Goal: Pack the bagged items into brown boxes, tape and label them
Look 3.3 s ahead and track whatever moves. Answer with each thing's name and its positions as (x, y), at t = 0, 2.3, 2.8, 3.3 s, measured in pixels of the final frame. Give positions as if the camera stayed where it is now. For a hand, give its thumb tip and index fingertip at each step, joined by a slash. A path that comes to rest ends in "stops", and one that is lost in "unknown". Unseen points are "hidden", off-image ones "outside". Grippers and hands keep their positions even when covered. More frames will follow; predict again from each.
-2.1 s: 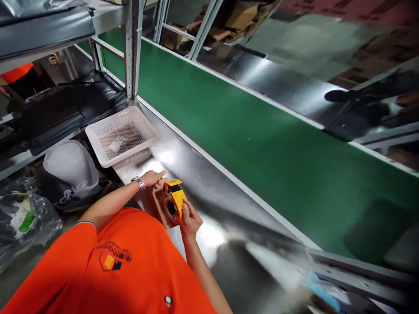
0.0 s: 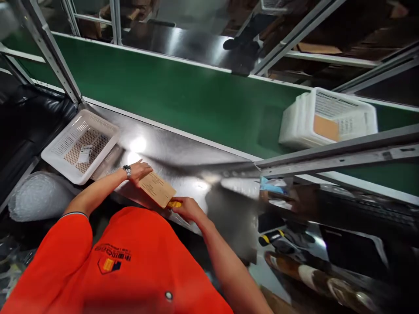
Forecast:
small brown cardboard box: (156, 188) (155, 177) (155, 172) (155, 172)
yellow tape dispenser: (174, 205) (203, 188) stops
white shipping label: (84, 154) (86, 149) (144, 164) (182, 195)
left hand: (144, 186)/(153, 173) (86, 159)/(85, 157) (148, 174)/(144, 175) (187, 210)/(181, 205)
right hand: (177, 210)/(172, 203) (152, 181)/(158, 168) (158, 179)/(149, 177) (194, 221)/(184, 215)

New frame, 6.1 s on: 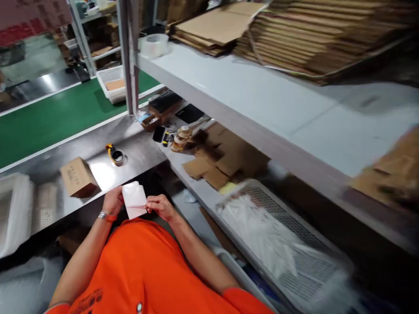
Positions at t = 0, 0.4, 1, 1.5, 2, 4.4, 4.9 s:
white shipping label: hidden (166, 188) (65, 208) outside (19, 186) outside outside
white perforated plastic basket: (13, 212) (13, 212) (13, 212) (13, 212) (13, 212) hidden (44, 168)
left hand: (125, 185)/(123, 191) (122, 189)/(120, 184) (121, 194)/(122, 196) (82, 209)/(84, 210) (71, 205)/(70, 209) unknown

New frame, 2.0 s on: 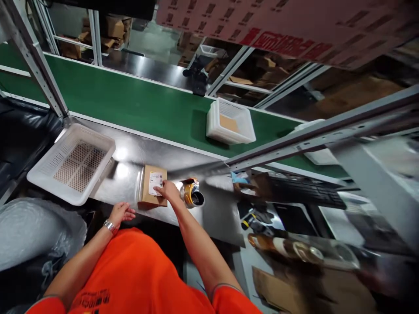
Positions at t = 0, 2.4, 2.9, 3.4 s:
white shipping label: (155, 183) (188, 87) (188, 87) hidden
white perforated plastic basket: (73, 162) hidden (132, 147) hidden
right hand: (155, 188)/(160, 186) (162, 208)/(160, 204) (160, 199)/(158, 186) unknown

